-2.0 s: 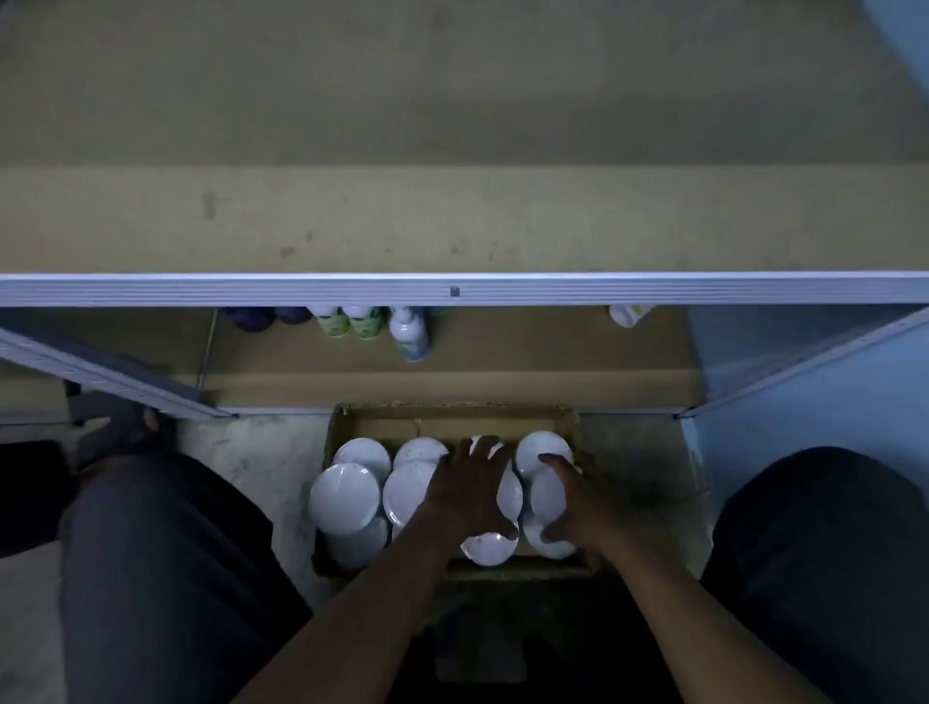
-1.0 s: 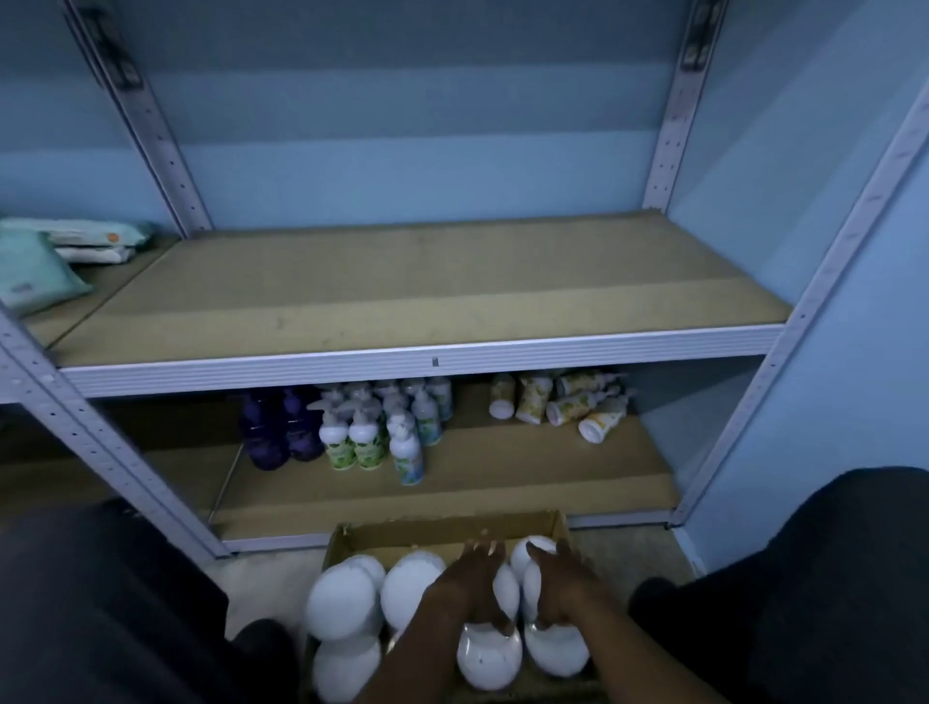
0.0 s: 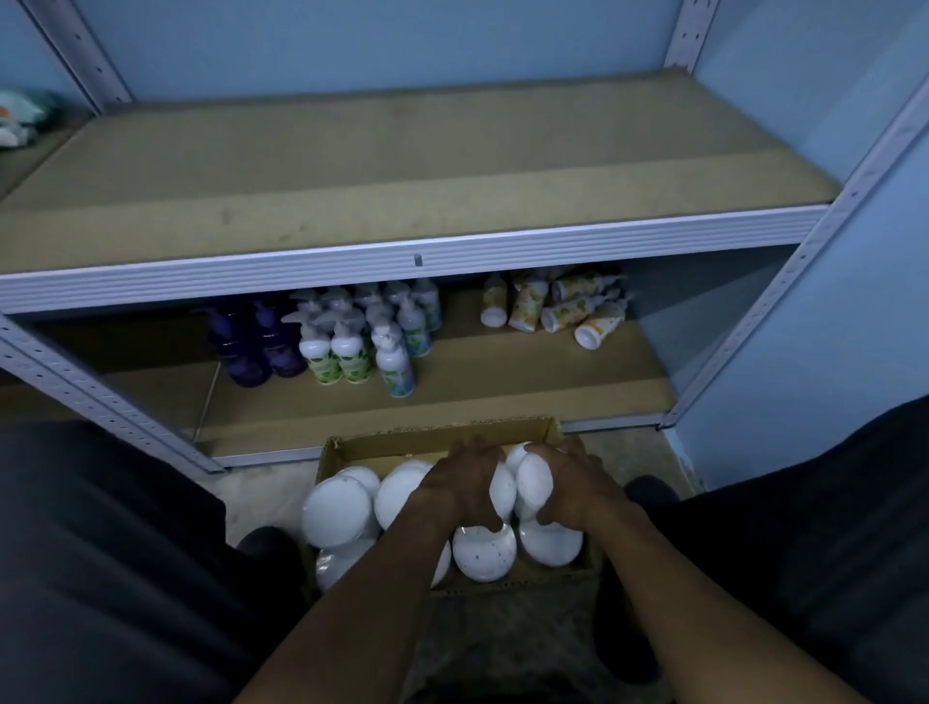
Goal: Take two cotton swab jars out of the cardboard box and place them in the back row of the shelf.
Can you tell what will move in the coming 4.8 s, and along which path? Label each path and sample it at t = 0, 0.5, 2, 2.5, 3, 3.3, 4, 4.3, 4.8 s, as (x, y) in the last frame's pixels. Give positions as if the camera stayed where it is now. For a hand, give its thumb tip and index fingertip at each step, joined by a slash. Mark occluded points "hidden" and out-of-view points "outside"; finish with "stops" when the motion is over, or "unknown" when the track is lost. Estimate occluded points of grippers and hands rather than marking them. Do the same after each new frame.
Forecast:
white cotton swab jar: (486, 495) (483, 426) (561, 167) (565, 162) (568, 162) (580, 145) (600, 107) (603, 94) (608, 78)
white cotton swab jar: (544, 488) (558, 418) (668, 156) (662, 160) (658, 158) (664, 141) (674, 102) (673, 89) (674, 70)
left hand: (502, 526)/(500, 463) (503, 445)/(500, 380) (610, 141)/(588, 90) (615, 151)/(603, 88) (594, 154)/(601, 102) (603, 140)/(610, 90) (621, 100)/(625, 57) (623, 88)/(624, 48) (629, 69)/(627, 34)
right hand: (532, 519)/(524, 445) (544, 442)/(547, 359) (656, 157)/(651, 65) (641, 165)/(645, 92) (684, 125)/(644, 96) (693, 113)/(651, 87) (695, 86)/(661, 67) (694, 70)/(661, 53) (691, 51)/(667, 37)

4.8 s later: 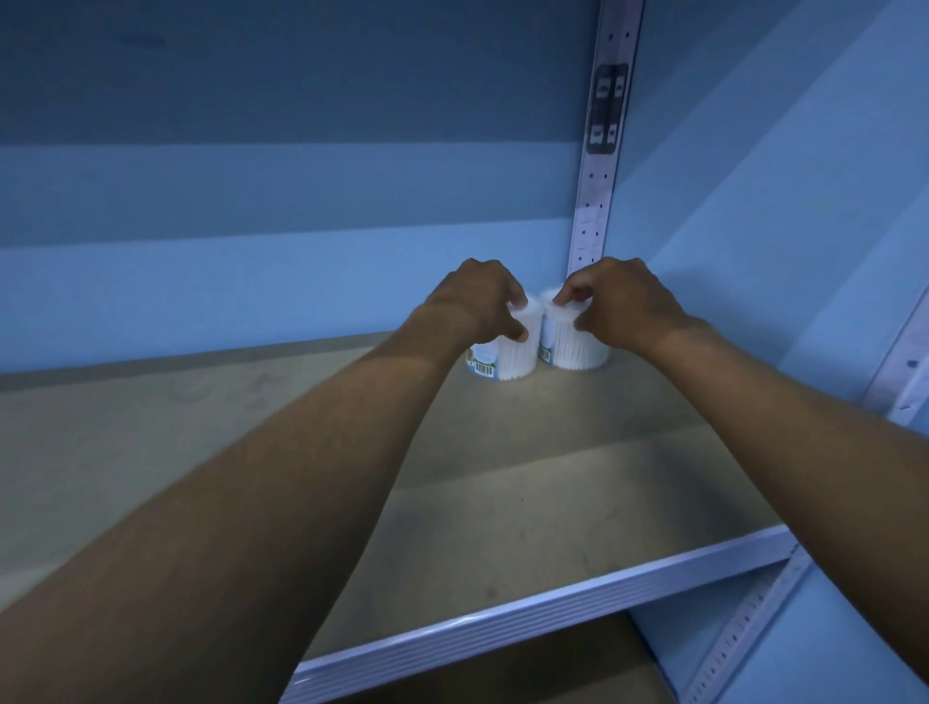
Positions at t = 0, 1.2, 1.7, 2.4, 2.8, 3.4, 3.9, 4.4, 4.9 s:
white cotton swab jar: (505, 340) (508, 308) stops
white cotton swab jar: (575, 329) (568, 302) stops
left hand: (526, 334)/(518, 298) (530, 298)/(521, 270) (528, 293)/(519, 263) (528, 342)/(512, 285) (509, 438)/(493, 349) outside/(426, 562) outside outside outside
right hand: (588, 314)/(559, 300) (573, 289)/(554, 271) (578, 287)/(555, 272) (556, 331)/(551, 288) (545, 421)/(536, 355) (509, 677)/(486, 565) outside outside outside

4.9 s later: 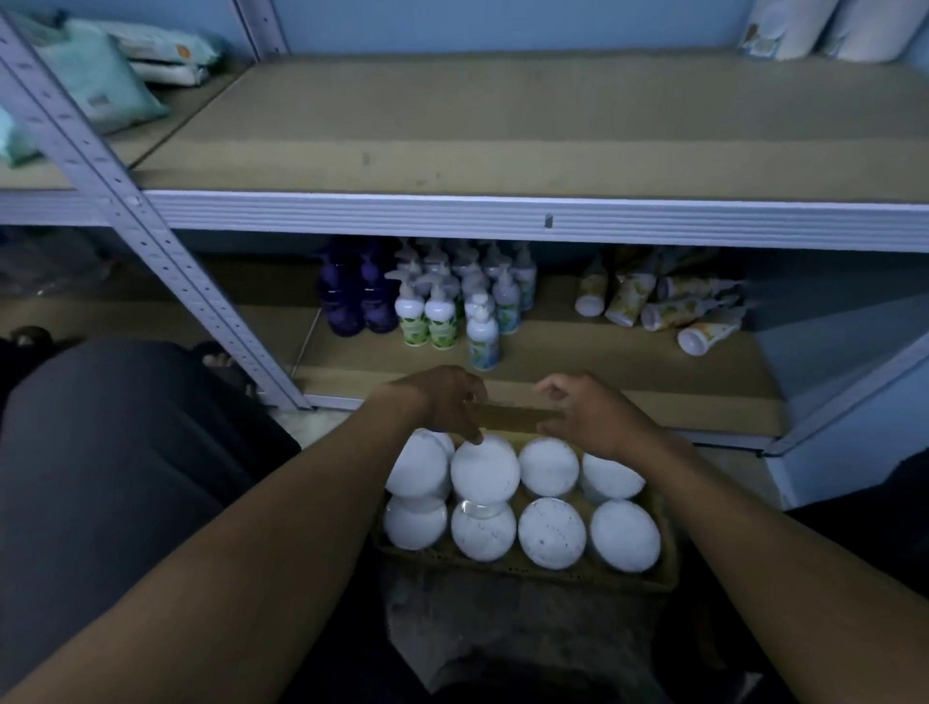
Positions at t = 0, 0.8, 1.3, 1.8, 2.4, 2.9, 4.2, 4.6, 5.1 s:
white cotton swab jar: (418, 469) (412, 461) (415, 467) (423, 451) (432, 384) (458, 305) (653, 103) (657, 94) (650, 102)
white cotton swab jar: (485, 475) (475, 473) (476, 474) (481, 457) (510, 393) (565, 324) (769, 120) (777, 108) (757, 118)
left hand: (479, 436)/(484, 399) (437, 490)/(432, 426) (439, 501)/(435, 431) (444, 477)/(438, 397) (466, 389)/(457, 314) (502, 303)/(496, 223) (705, 103)/(675, 43) (689, 110)/(689, 42) (663, 112)/(685, 49)
right hand: (537, 426)/(534, 391) (482, 510)/(463, 434) (483, 516)/(466, 435) (485, 489)/(473, 413) (506, 417)/(497, 327) (563, 356)/(538, 242) (760, 110)/(760, 47) (748, 109)/(754, 46) (773, 106)/(744, 62)

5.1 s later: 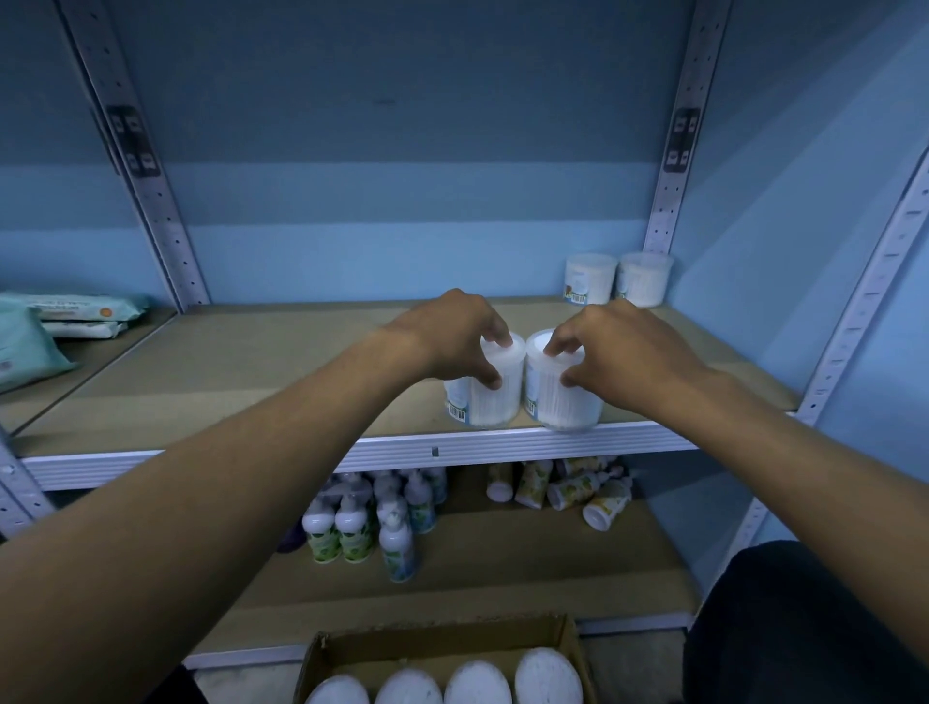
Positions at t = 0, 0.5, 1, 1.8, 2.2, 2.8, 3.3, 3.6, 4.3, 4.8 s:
white cotton swab jar: (485, 382) (487, 359) (490, 334) (493, 306) (495, 296) (496, 288) stops
white cotton swab jar: (563, 380) (557, 356) (552, 332) (547, 305) (545, 294) (543, 285) stops
left hand: (501, 377)/(509, 334) (507, 356)/(506, 317) (508, 330)/(506, 296) (509, 301)/(507, 274) (512, 288)/(509, 264) (513, 280)/(509, 257) (514, 274)/(508, 251) (518, 284)/(502, 243) (502, 322)/(495, 277) (515, 397)/(513, 338)
right hand: (572, 370)/(547, 343) (565, 346)/(541, 324) (554, 323)/(539, 303) (548, 294)/(539, 280) (546, 286)/(536, 272) (542, 274)/(535, 261) (547, 275)/(534, 261) (542, 286)/(537, 249) (528, 327)/(525, 280) (543, 383)/(536, 328)

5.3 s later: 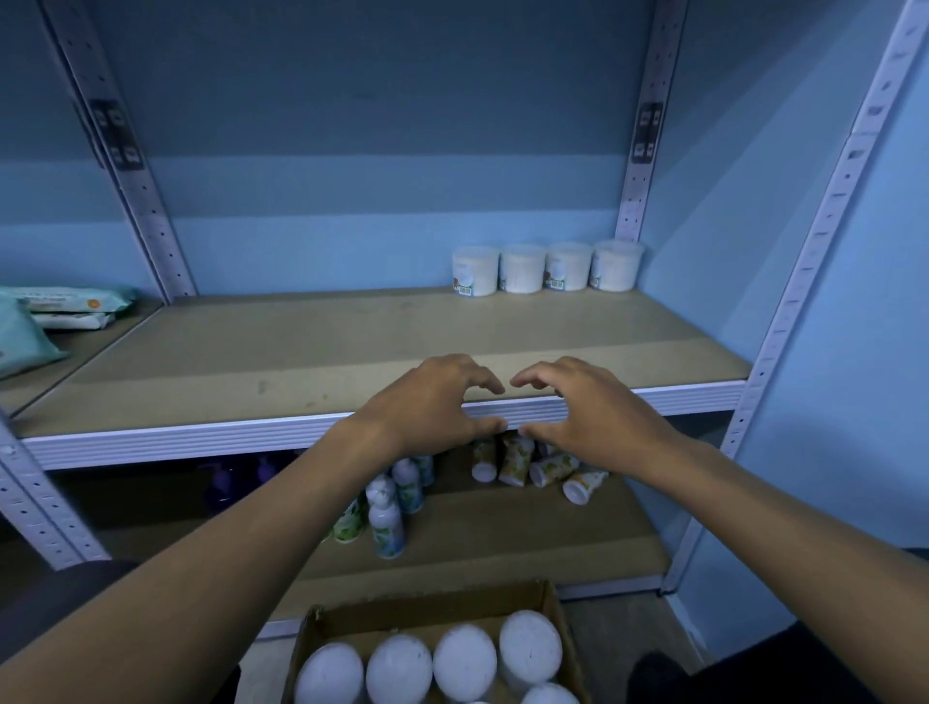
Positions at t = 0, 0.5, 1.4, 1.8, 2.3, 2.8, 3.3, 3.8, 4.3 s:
white cotton swab jar: (464, 662) (464, 662) (464, 662) (467, 653) (467, 655) (465, 631) (444, 579) (423, 481) (385, 360)
white cotton swab jar: (530, 649) (530, 649) (530, 649) (527, 643) (523, 642) (522, 622) (509, 563) (514, 463) (479, 352)
left hand: (503, 421)/(504, 388) (492, 501)/(489, 468) (480, 646)/(475, 595) (490, 666)/(483, 638) (492, 681)/(483, 629) (488, 652)/(474, 595) (471, 590)/(456, 543) (464, 476)/(449, 423) (433, 342)/(414, 292)
right hand: (519, 427)/(512, 380) (521, 504)/(519, 458) (513, 639)/(511, 583) (507, 672)/(503, 616) (503, 661)/(506, 619) (506, 643)/(506, 589) (496, 584)/(491, 527) (487, 472)/(489, 411) (439, 346)/(453, 292)

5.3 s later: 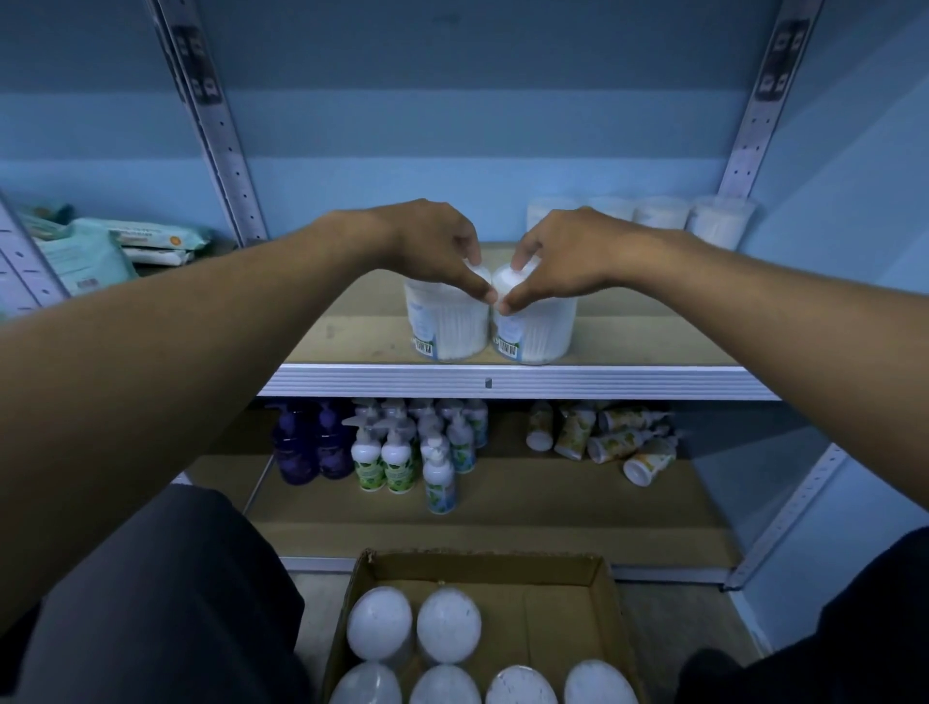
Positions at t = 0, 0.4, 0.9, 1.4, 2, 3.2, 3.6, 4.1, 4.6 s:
white cotton swab jar: (449, 312) (449, 312) (444, 298) (439, 272) (441, 251) (449, 231) (449, 229) stops
white cotton swab jar: (534, 314) (530, 315) (519, 299) (506, 275) (499, 253) (497, 231) stops
left hand: (498, 294)/(478, 264) (466, 310)/(474, 273) (459, 298)/(466, 262) (454, 274)/(461, 245) (456, 247)/(459, 225) (463, 221)/(464, 202) (462, 220)/(464, 199) (465, 221)/(462, 187) (480, 263)/(479, 222)
right hand: (495, 311)/(517, 276) (526, 320)/(516, 273) (515, 305)/(507, 262) (501, 280)/(496, 241) (494, 253)/(492, 225) (491, 231)/(493, 202) (490, 230)/(494, 200) (498, 233)/(499, 190) (504, 272)/(502, 215)

